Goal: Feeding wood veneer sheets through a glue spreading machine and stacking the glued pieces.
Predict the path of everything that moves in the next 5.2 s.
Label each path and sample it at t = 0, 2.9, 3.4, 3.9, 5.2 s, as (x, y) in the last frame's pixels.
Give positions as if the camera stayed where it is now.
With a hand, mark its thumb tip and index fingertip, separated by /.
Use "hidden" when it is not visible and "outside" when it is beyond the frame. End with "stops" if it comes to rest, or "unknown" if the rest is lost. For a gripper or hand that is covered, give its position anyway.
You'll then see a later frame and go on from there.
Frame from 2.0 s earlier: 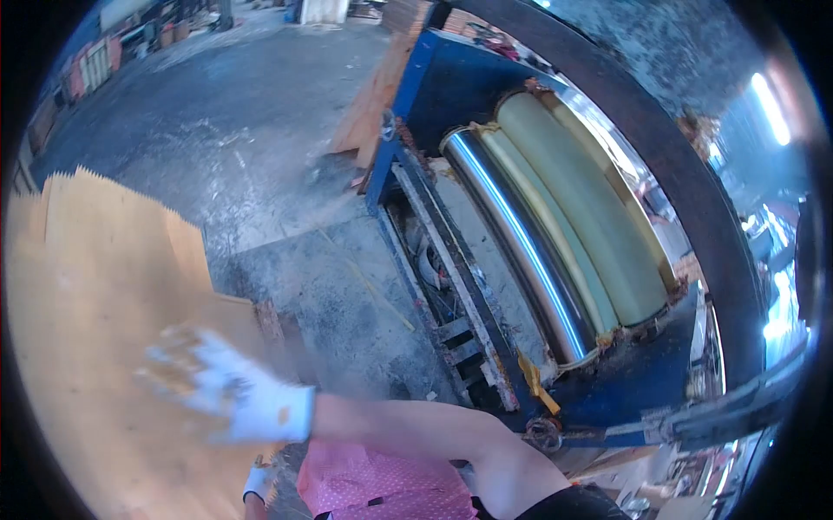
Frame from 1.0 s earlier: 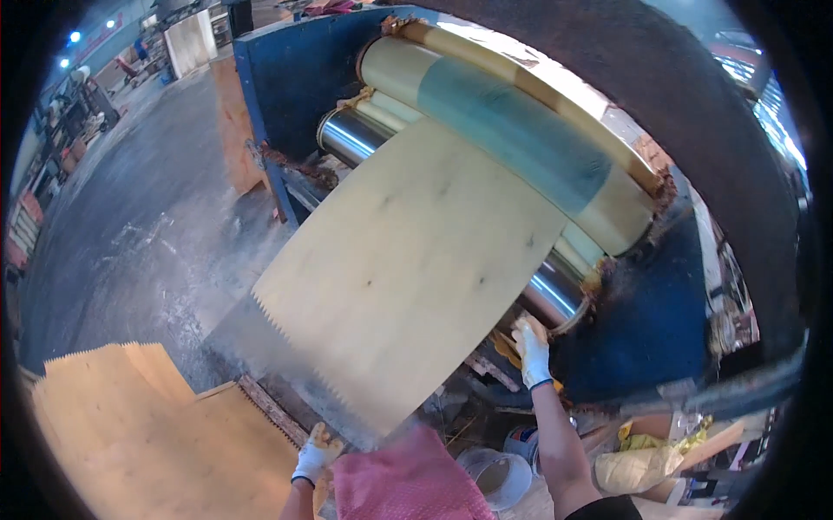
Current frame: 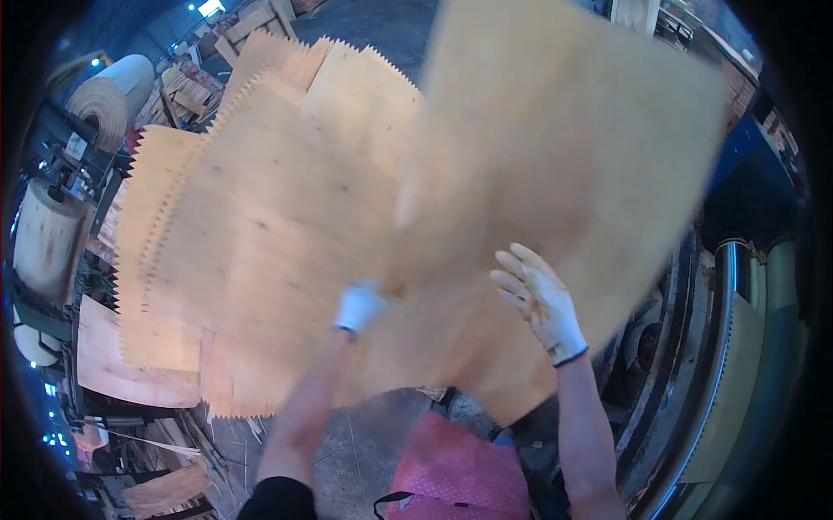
serrated wood veneer sheet: hidden (660, 245) (543, 197) (440, 168) hidden
serrated wood veneer sheet: hidden hidden (687, 377) (651, 382) (403, 149)
left hand: (389, 297)/(380, 280) (468, 336)/(464, 327) unknown
right hand: (543, 272)/(527, 252) (531, 306)/(532, 308) (612, 423)/(614, 413) (645, 467)/(639, 457) (660, 475)/(650, 471)

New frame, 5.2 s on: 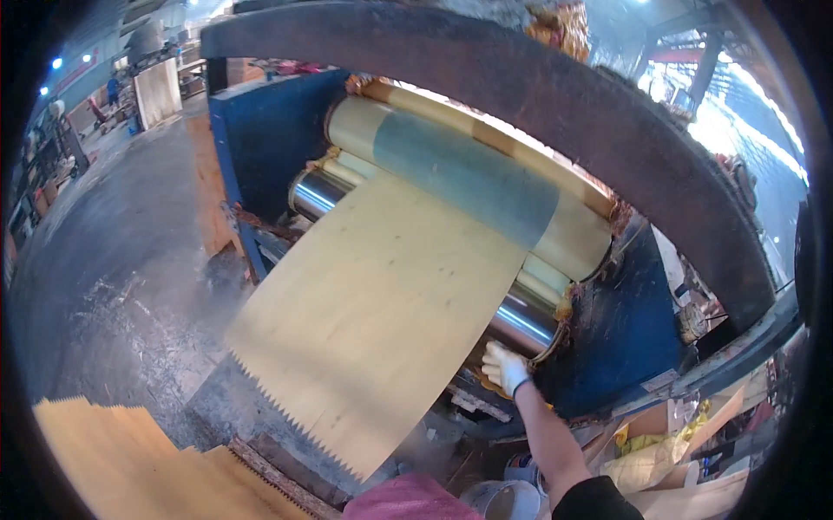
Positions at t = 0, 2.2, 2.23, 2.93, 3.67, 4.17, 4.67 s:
serrated wood veneer sheet: hidden hidden hidden (351, 359) (258, 337) hidden (132, 467)
serrated wood veneer sheet: hidden hidden hidden hidden hidden (366, 322) (397, 334)
left hand: outside (331, 489)/(305, 485) (324, 490)/(301, 489) outside (314, 494)/(293, 487) unknown
right hand: (491, 347)/(487, 353) (289, 452)/(291, 449) (261, 467)/(267, 467) (451, 373)/(454, 364) (257, 445)/(258, 442) (294, 437)/(287, 427) (513, 345)/(502, 349)

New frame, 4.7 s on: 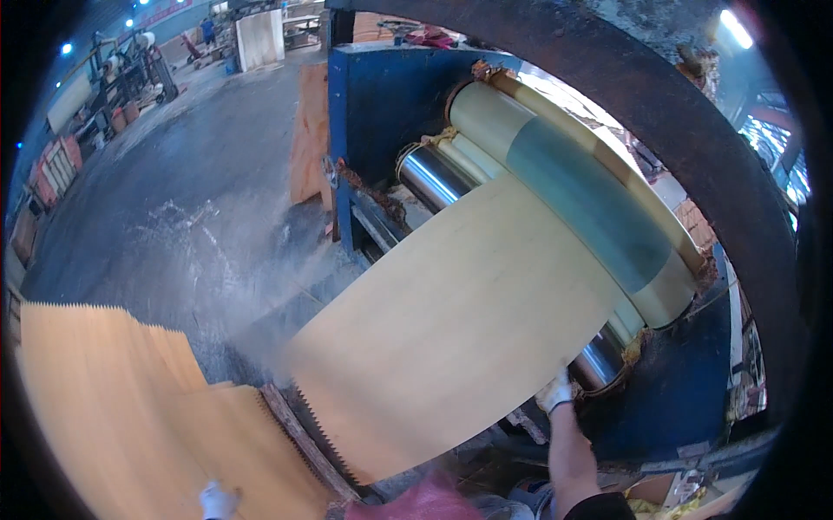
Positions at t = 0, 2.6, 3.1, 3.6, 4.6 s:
serrated wood veneer sheet: hidden (464, 311) (433, 327) (347, 368) (135, 489)
right hand: (556, 363)/(543, 363) (399, 389)/(395, 372) (561, 353)/(549, 358) (355, 425)/(355, 424) (566, 348)/(564, 352)

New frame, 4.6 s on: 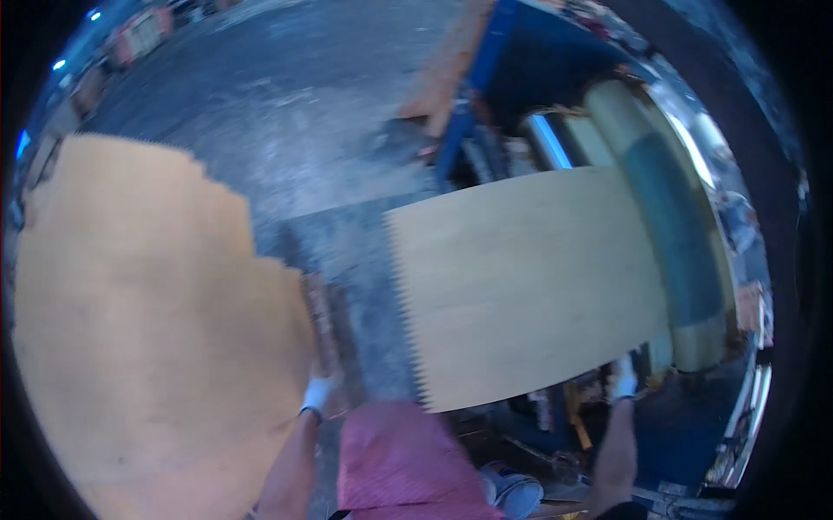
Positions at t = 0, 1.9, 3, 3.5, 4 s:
serrated wood veneer sheet: (527, 279) (394, 185) stops
yellow glue scraper: (577, 416) (562, 400) (681, 355) (727, 296) (685, 144)
left hand: (340, 376)/(326, 363) (244, 376)/(217, 349) (335, 281)/(336, 272) (313, 375)/(302, 357) (384, 302)/(374, 285)
right hand: (620, 363)/(616, 366) (578, 431)/(581, 422) (675, 369)/(659, 376) (725, 296)/(721, 304) (685, 168)/(679, 169)

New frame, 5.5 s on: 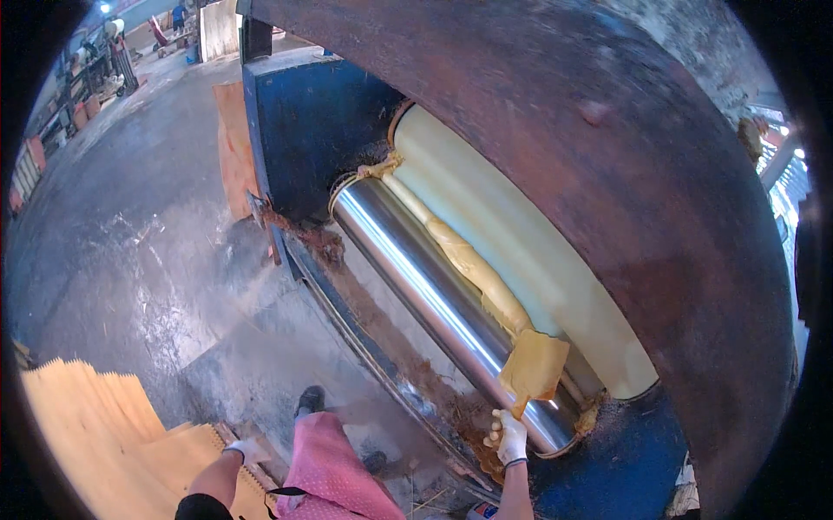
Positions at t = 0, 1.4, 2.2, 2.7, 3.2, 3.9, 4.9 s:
yellow glue scraper: (531, 370) hidden hidden hidden (501, 517) stops
left hand: (266, 460)/(264, 453) (259, 397)/(246, 387) outside outside outside outside outside
right hand: (504, 413)/(498, 415) (575, 327)/(584, 308) (567, 428)/(572, 415) outside outside outside outside

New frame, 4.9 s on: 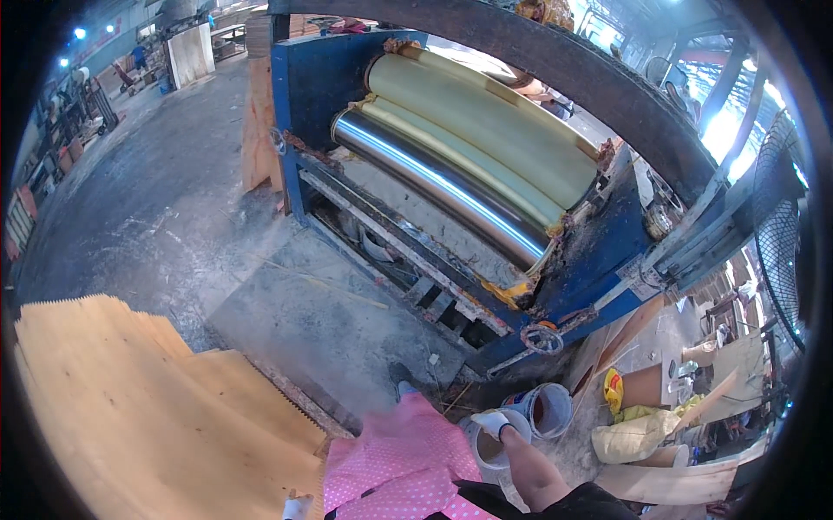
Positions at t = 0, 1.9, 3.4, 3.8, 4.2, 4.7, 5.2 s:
serrated wood veneer sheet: hidden hidden (436, 159) (436, 159) (370, 239) (253, 201) (143, 449)
left hand: (294, 489)/(303, 488) (292, 476)/(297, 473) (292, 477)/(290, 473) (342, 481)/(321, 469) (369, 374)/(347, 374) (317, 376)/(307, 389) (298, 447)/(304, 450)
right hand: (471, 418)/(475, 424) (463, 409)/(469, 412) (488, 347)/(484, 349) (502, 247)/(492, 254) (471, 239)/(464, 248) (271, 361)/(271, 358) (313, 317)/(305, 305)

